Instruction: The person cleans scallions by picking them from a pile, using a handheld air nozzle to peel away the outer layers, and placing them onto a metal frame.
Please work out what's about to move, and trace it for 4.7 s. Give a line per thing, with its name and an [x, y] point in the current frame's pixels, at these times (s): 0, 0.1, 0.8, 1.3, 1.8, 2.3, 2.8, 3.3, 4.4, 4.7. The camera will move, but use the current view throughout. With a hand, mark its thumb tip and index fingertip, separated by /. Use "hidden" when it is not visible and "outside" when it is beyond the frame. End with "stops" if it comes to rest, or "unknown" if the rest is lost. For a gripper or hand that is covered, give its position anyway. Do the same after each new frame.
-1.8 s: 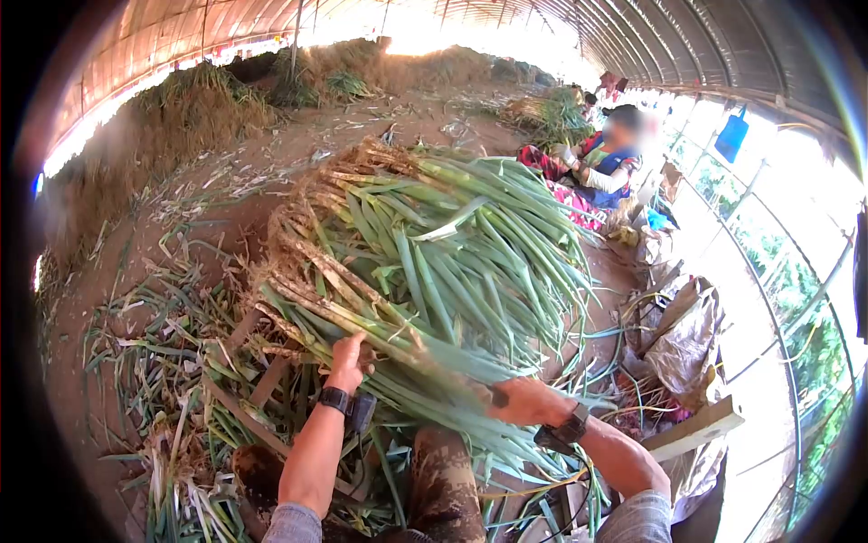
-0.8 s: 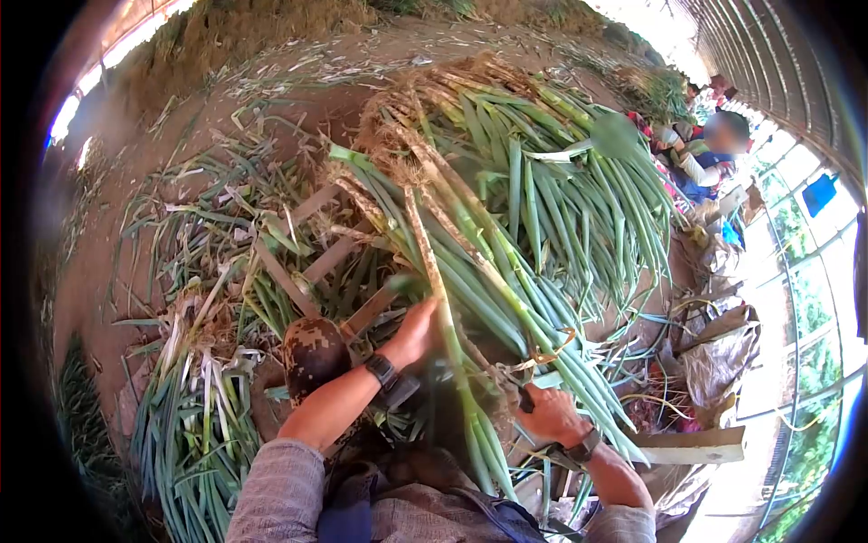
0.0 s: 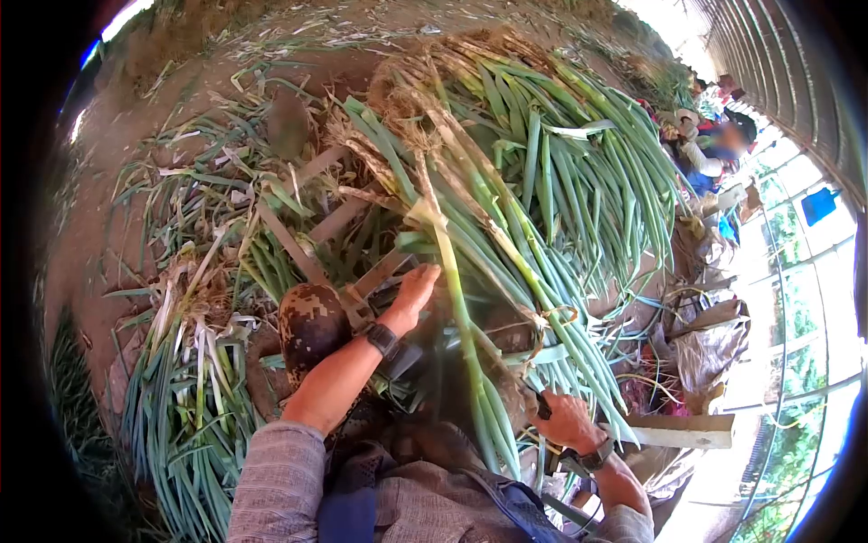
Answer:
handheld air nozzle: [519, 388] [516, 389] [490, 275] [499, 301] [488, 277] [562, 313] [551, 282] [482, 217] [497, 310] [524, 301]
long thick scallion: [460, 312] [459, 313] [461, 294] [472, 317] [471, 322] [433, 308] [421, 291] [429, 289] [426, 297] [456, 324]
long leafy scallion: hidden hidden hidden hidden hidden [514, 242] [514, 242] [455, 217] [454, 302] [483, 315]
left hand: [437, 265]/[444, 270] [432, 265]/[433, 266] [449, 251]/[451, 260] [469, 305]/[475, 308] [466, 307]/[473, 313] [428, 248]/[432, 264] [422, 230]/[420, 242] [428, 233]/[427, 244] [415, 233]/[422, 236] [456, 269]/[465, 269]
right hand: [528, 409]/[545, 403] [523, 408]/[539, 401] [499, 300]/[510, 291] [506, 318]/[523, 311] [499, 292]/[517, 287] [575, 339]/[587, 332] [565, 304]/[576, 304] [494, 229]/[509, 231] [493, 350]/[490, 324] [509, 350]/[504, 317]

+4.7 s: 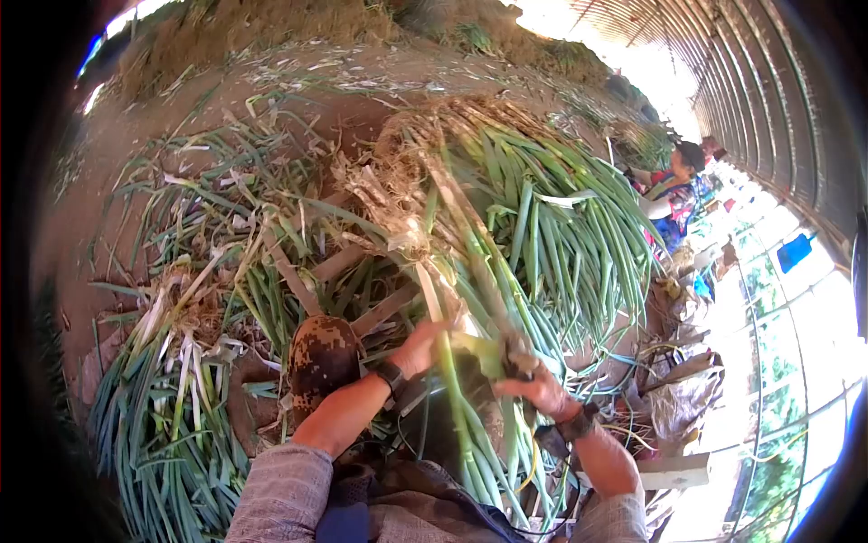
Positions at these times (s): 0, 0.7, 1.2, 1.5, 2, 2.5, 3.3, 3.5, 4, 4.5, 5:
handheld air nozzle: [513, 346] [525, 257] [522, 373] [496, 351] [470, 319] [485, 332] [489, 392] [489, 389] [443, 385] [415, 375] [455, 320]
long thick scallion: [448, 367] [469, 369] [458, 370] [451, 364] [448, 361] [433, 347] [279, 255] [135, 157] [116, 317] [135, 359] [135, 359]
long leafy scallion: [481, 353] [497, 368] [496, 372] [491, 371] [493, 368] [482, 362] [297, 249] [154, 151] [123, 320] [144, 363] [144, 363]
left hand: [451, 318]/[458, 318] [480, 339]/[486, 334] [460, 316]/[462, 310] [455, 320]/[457, 313] [443, 303]/[446, 305] [422, 287]/[426, 289] [277, 222]/[261, 178] unknown
right hand: [499, 388]/[494, 360] [519, 274]/[529, 278] [526, 385]/[541, 384] [503, 358]/[522, 356] [481, 333]/[496, 327] [495, 348]/[508, 339] [493, 424]/[489, 407] [485, 421]/[485, 419] [441, 414]/[443, 416] [425, 411]/[438, 373] [457, 359]/[458, 351]

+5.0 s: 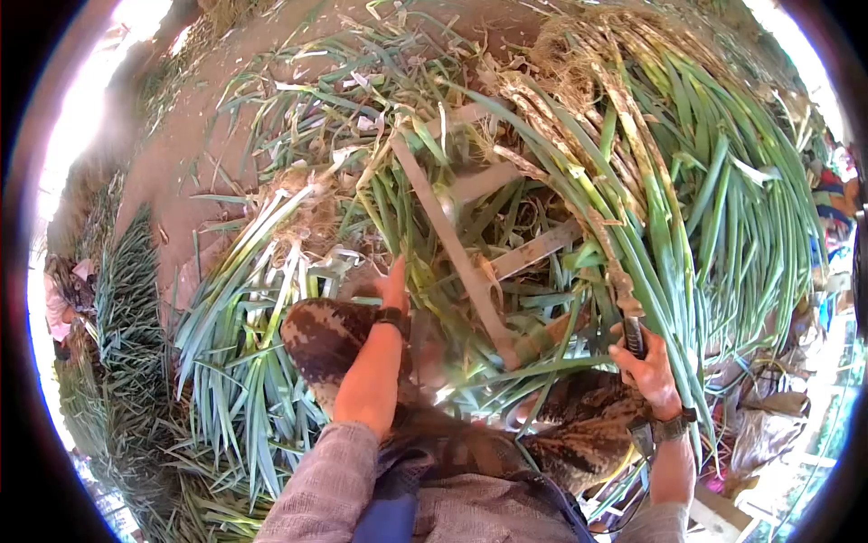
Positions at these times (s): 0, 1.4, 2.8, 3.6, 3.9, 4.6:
handheld air nozzle: [624, 296] [636, 270] [653, 317] [660, 320] [651, 319] [657, 291]
handful of scallion peelings: [393, 224] [367, 29] hidden hidden hidden hidden
slender scallion: hidden hidden [614, 250] [642, 297] [649, 284] [640, 284]
left hand: [397, 244]/[391, 259] [381, 0]/outside [600, 213]/[621, 228] [609, 202]/[615, 195] [605, 172]/[620, 173] [622, 205]/[631, 206]
right hand: [613, 347]/[615, 334] [627, 318]/[629, 311] [663, 355]/[674, 334] [667, 357]/[676, 336] [666, 348]/[675, 329] [663, 324]/[676, 295]

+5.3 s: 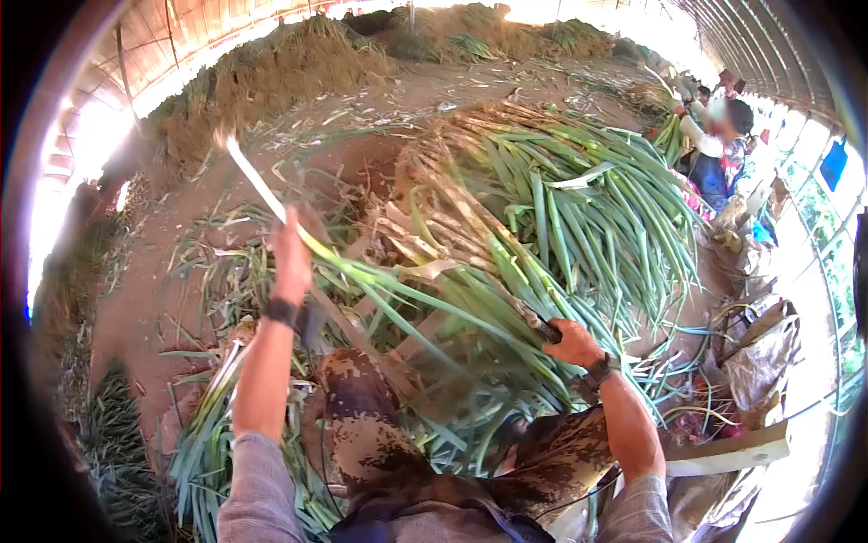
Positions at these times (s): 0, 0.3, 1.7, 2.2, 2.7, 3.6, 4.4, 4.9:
handheld air nozzle: [529, 318] [505, 328] [514, 316] [514, 317] [522, 314] [506, 301] [447, 241] [458, 252]
slender scallion: [332, 258] [231, 291] [223, 373] [223, 373] [223, 373] hidden hidden hidden
small bunch of scallions: hidden hidden [465, 292] [464, 296] [459, 287] [453, 270] [443, 268] [434, 263]
left hand: [289, 207]/[297, 213] [184, 237]/[198, 253] [431, 260]/[439, 268] [441, 268]/[453, 272] [424, 245]/[436, 247] [399, 226]/[430, 224] [413, 239]/[448, 237] [402, 235]/[442, 235]
right hand: [546, 342]/[548, 327] [532, 349]/[533, 333] [536, 331]/[537, 320] [537, 333]/[539, 322] [539, 332]/[544, 321] [528, 323]/[523, 304] [462, 265]/[464, 244] [477, 270]/[478, 248]

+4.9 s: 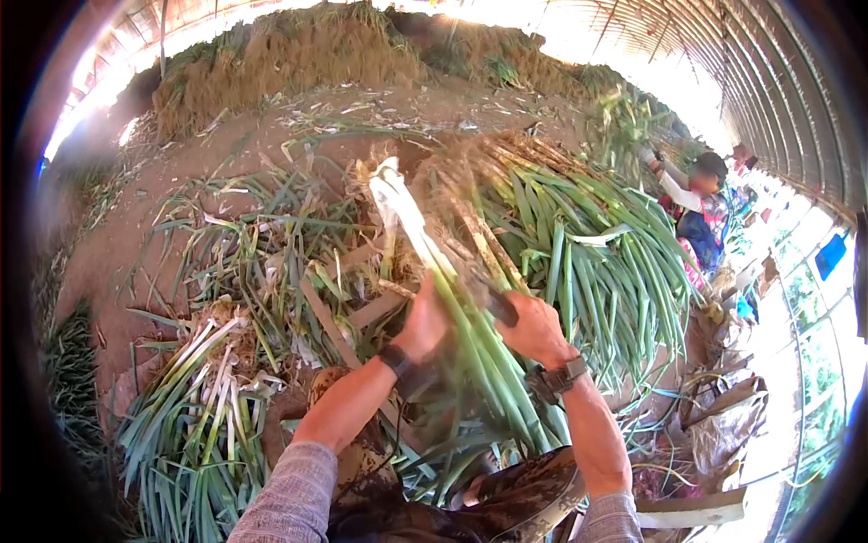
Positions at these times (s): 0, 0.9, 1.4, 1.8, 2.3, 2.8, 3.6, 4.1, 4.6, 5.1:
handheld air nozzle: [483, 293] [512, 366] [508, 367] [494, 351] [530, 370] [532, 365] [514, 341] [491, 316] [482, 331] [477, 323]
small bunch of scallions: [454, 299] [464, 301] [469, 301] [485, 306] [460, 305] [469, 311] [478, 310] [476, 328] [477, 356] [472, 362]
left hand: [428, 264]/[466, 271] [412, 250]/[447, 253] [418, 249]/[455, 253] [420, 250]/[466, 257] [437, 264]/[440, 263] [454, 273]/[458, 272] [455, 267]/[469, 271] [473, 301]/[483, 304] [471, 331]/[477, 327] [466, 340]/[473, 334]
right hand: [500, 316]/[503, 293] [532, 389]/[533, 369] [529, 386]/[532, 364] [515, 368]/[514, 346] [545, 389]/[549, 369] [545, 387]/[550, 367] [528, 366]/[532, 344] [506, 338]/[514, 316] [502, 354]/[503, 331] [494, 348]/[499, 327]

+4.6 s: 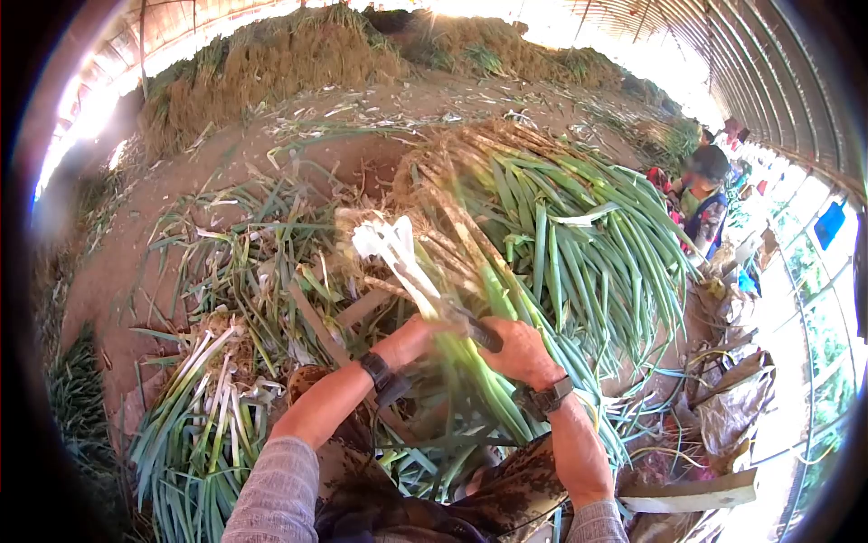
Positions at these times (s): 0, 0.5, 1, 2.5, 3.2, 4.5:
handheld air nozzle: [461, 320] [456, 313] [452, 309] [495, 370] [492, 358] [481, 351]
small bunch of scallions: [458, 346] [457, 352] [455, 353] [187, 401] stops
left hand: [452, 321]/[460, 317] [448, 331]/[455, 324] [450, 343]/[457, 334] [185, 315]/[180, 312] [406, 367]/[412, 366] [402, 287]/[403, 286]
right hand: [483, 343]/[483, 319] [474, 337]/[479, 316] [464, 331]/[469, 304] [521, 389]/[518, 379] [517, 382]/[516, 366] [503, 368]/[502, 353]

